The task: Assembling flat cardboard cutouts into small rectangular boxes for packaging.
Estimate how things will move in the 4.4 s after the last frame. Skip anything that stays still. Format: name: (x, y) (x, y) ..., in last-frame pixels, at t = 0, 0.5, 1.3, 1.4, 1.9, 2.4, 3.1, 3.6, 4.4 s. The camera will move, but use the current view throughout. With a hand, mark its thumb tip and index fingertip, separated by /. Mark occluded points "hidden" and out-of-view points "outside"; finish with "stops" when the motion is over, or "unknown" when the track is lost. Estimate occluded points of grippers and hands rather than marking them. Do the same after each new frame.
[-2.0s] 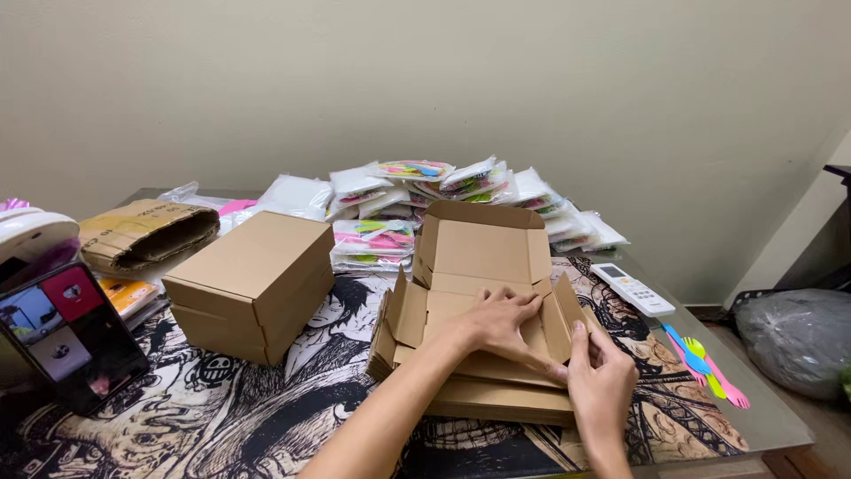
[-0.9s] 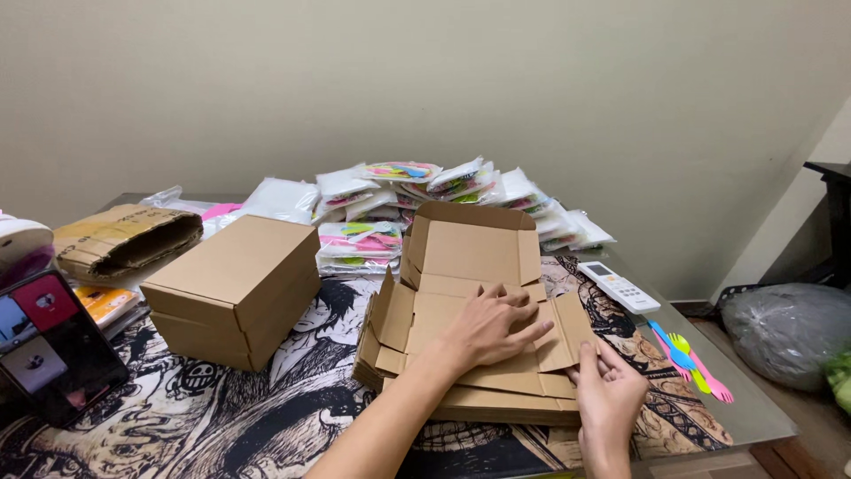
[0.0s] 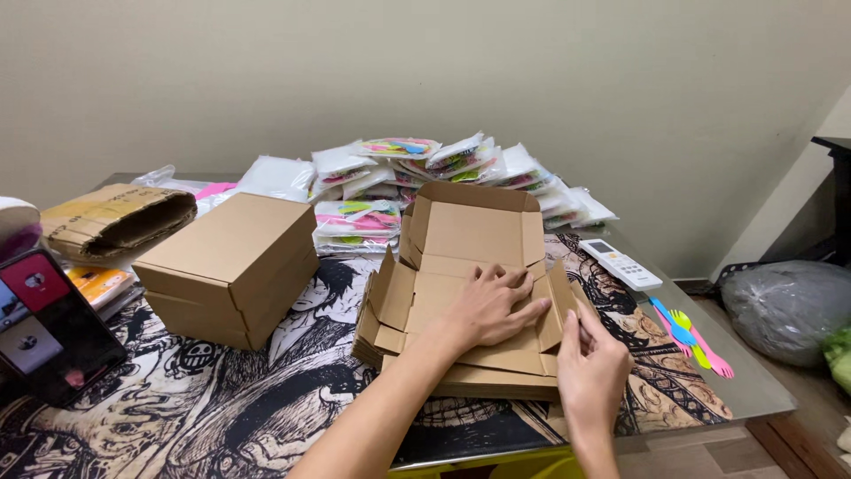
brown cardboard mailer box cutout: (465, 282) (470, 278) (475, 272) (484, 279) (497, 261) (474, 267) (478, 281) stops
left hand: (547, 308)/(534, 288) (543, 273)/(543, 265) (501, 309)/(494, 285) (490, 314)/(479, 280) (413, 289)/(371, 256) (395, 264)/(389, 245) (418, 301)/(416, 295) (441, 310)/(443, 272) (390, 314)/(395, 291)
right hand: (566, 320)/(579, 298) (577, 323)/(595, 305) (552, 323)/(559, 286) (578, 324)/(588, 291) (609, 310)/(634, 283) (543, 270)/(593, 228) (454, 311)/(435, 299) (451, 318)/(449, 321) (400, 335)/(417, 325)

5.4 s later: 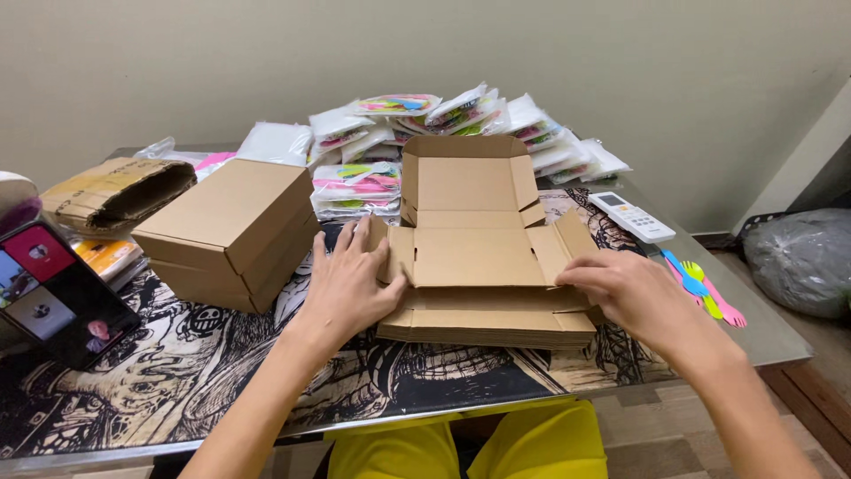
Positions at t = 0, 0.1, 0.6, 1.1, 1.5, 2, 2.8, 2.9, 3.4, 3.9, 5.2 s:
brown cardboard mailer box cutout: (471, 229) (471, 229) (473, 236) (477, 233) (486, 239) (482, 231) (472, 229) (472, 226) (471, 227) (476, 229) (530, 225)
left hand: (402, 274)/(387, 243) (408, 271)/(390, 261) (410, 294)/(418, 256) (444, 307)/(417, 262) (448, 305)/(420, 258) (435, 299)/(433, 290) (435, 278)/(422, 279) (433, 273)/(418, 278) (440, 288)/(420, 288) (457, 301)/(422, 333) (419, 187)/(387, 176)
right hand: (583, 291)/(559, 287) (605, 291)/(556, 285) (623, 323)/(565, 290) (575, 316)/(572, 292) (580, 326)/(574, 300) (599, 296)/(580, 285) (553, 280)/(548, 283) (553, 274)/(547, 279) (552, 289)/(546, 289) (544, 303)/(546, 281) (606, 278)/(606, 266)

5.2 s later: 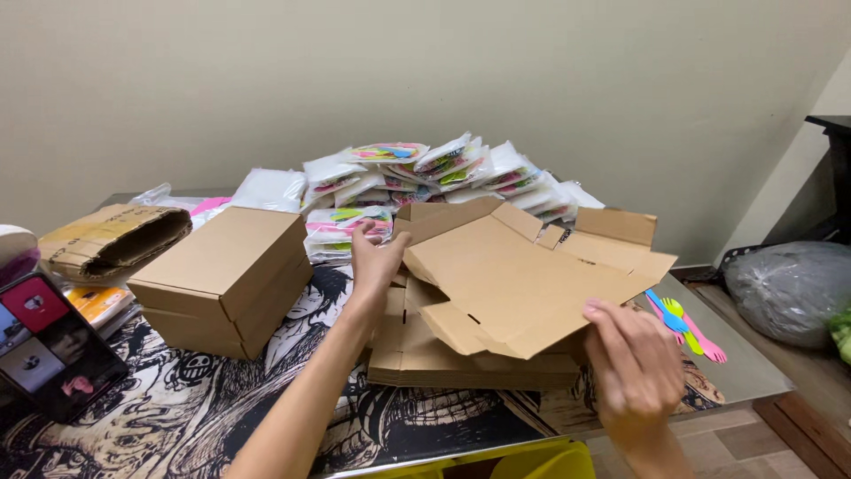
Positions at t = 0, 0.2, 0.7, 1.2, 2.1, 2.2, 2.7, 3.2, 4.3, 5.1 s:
brown cardboard mailer box cutout: (512, 273) (510, 249) (459, 242) (481, 266) (488, 274) (487, 275) (472, 253) (482, 266) (440, 252) (445, 218)
left hand: (407, 236)/(377, 225) (383, 217)/(339, 210) (409, 237)/(378, 232) (429, 256)/(439, 254) (431, 317)/(467, 264) (432, 316)/(467, 262) (438, 238)/(436, 240) (431, 264)/(449, 249) (360, 230)/(350, 238) (416, 257)/(396, 239)
right hand: (584, 324)/(583, 313) (611, 302)/(605, 287) (568, 292)/(535, 274) (458, 285)/(438, 274) (470, 280)/(473, 266) (471, 278)/(476, 265) (477, 280)/(465, 262) (455, 288)/(441, 277) (483, 262)/(467, 245) (517, 236)/(516, 214)

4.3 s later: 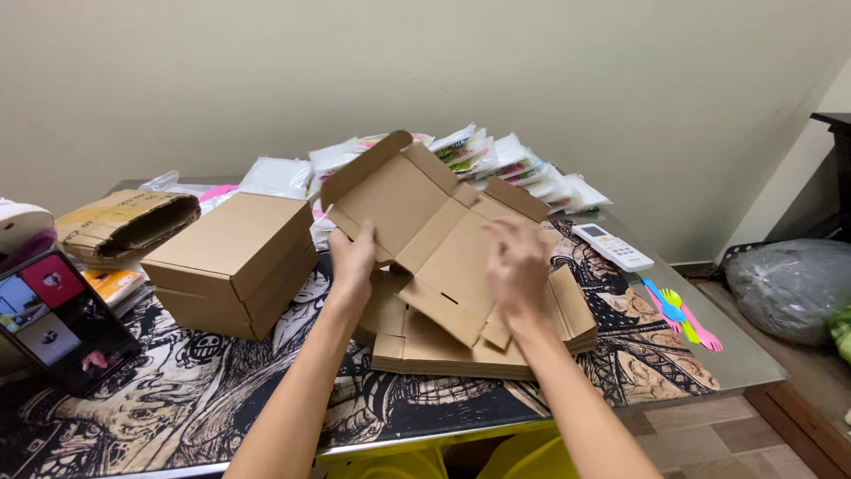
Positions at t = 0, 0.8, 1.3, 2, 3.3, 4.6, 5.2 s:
brown cardboard mailer box cutout: (445, 242) (451, 208) (439, 185) (438, 189) (449, 180) (471, 187) (468, 193)
left hand: (367, 220)/(356, 227) (421, 246)/(402, 229) (417, 221)/(393, 216) (411, 225)/(402, 226) (416, 215)/(416, 225) (445, 248)/(418, 230) (441, 245)/(424, 256)
right hand: (488, 252)/(472, 236) (522, 227)/(521, 205) (505, 237)/(504, 205) (471, 251)/(464, 232) (477, 247)/(483, 231) (462, 283)/(464, 259) (449, 291)/(454, 276)

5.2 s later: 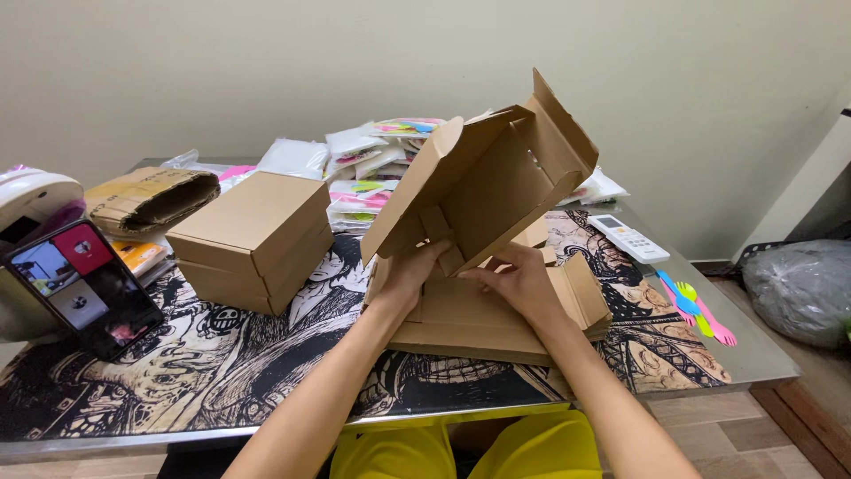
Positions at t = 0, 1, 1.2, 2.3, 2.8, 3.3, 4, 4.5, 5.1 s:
brown cardboard mailer box cutout: (485, 180) (490, 182) (515, 173) (535, 196) (527, 190) (480, 206) (485, 200) (503, 198) (508, 187)
left hand: (457, 231)/(438, 242) (461, 229)/(456, 237) (454, 210)/(461, 220) (465, 220)/(454, 212) (466, 217)/(443, 191) (396, 190)/(409, 204) (464, 209)/(441, 175) (478, 224)/(481, 211) (486, 244)/(483, 220)
right hand: (463, 277)/(468, 262) (485, 242)/(489, 233) (514, 226)/(511, 234) (555, 216)/(553, 213) (524, 220)/(552, 214) (549, 214)/(513, 218) (513, 233)/(523, 205) (551, 218)/(537, 216) (554, 210)/(543, 216)

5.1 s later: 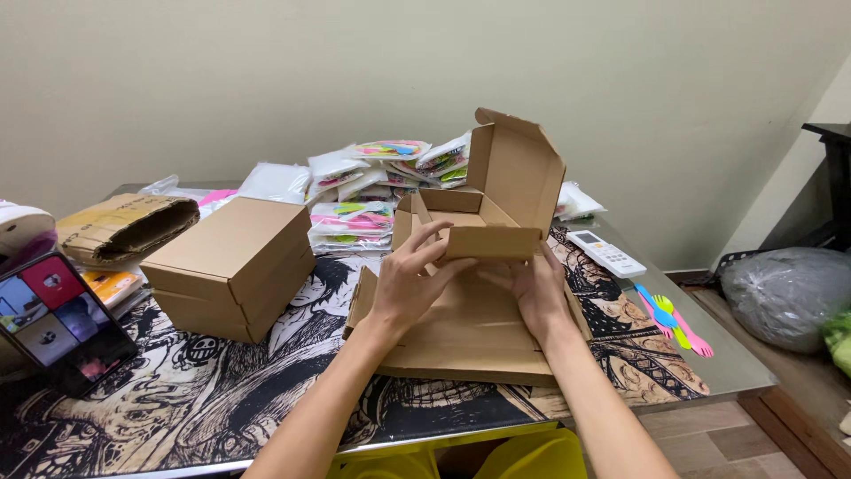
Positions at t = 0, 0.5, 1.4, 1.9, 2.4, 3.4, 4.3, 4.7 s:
brown cardboard mailer box cutout: (485, 206) (469, 210) (485, 189) (467, 232) (475, 233) (474, 238) (495, 221) (491, 224)
left hand: (466, 262)/(462, 239) (466, 265)/(458, 260) (471, 264)/(421, 219) (476, 306)/(482, 292) (478, 306)/(486, 278) (465, 313)/(467, 261) (496, 311)/(458, 208) (486, 309)/(462, 219)
right hand: (531, 227)/(521, 233) (506, 236)/(498, 227) (517, 233)/(500, 236) (482, 260)/(474, 261) (479, 259)/(471, 251) (474, 258)/(462, 257) (482, 260)/(474, 259) (487, 268)/(476, 261)

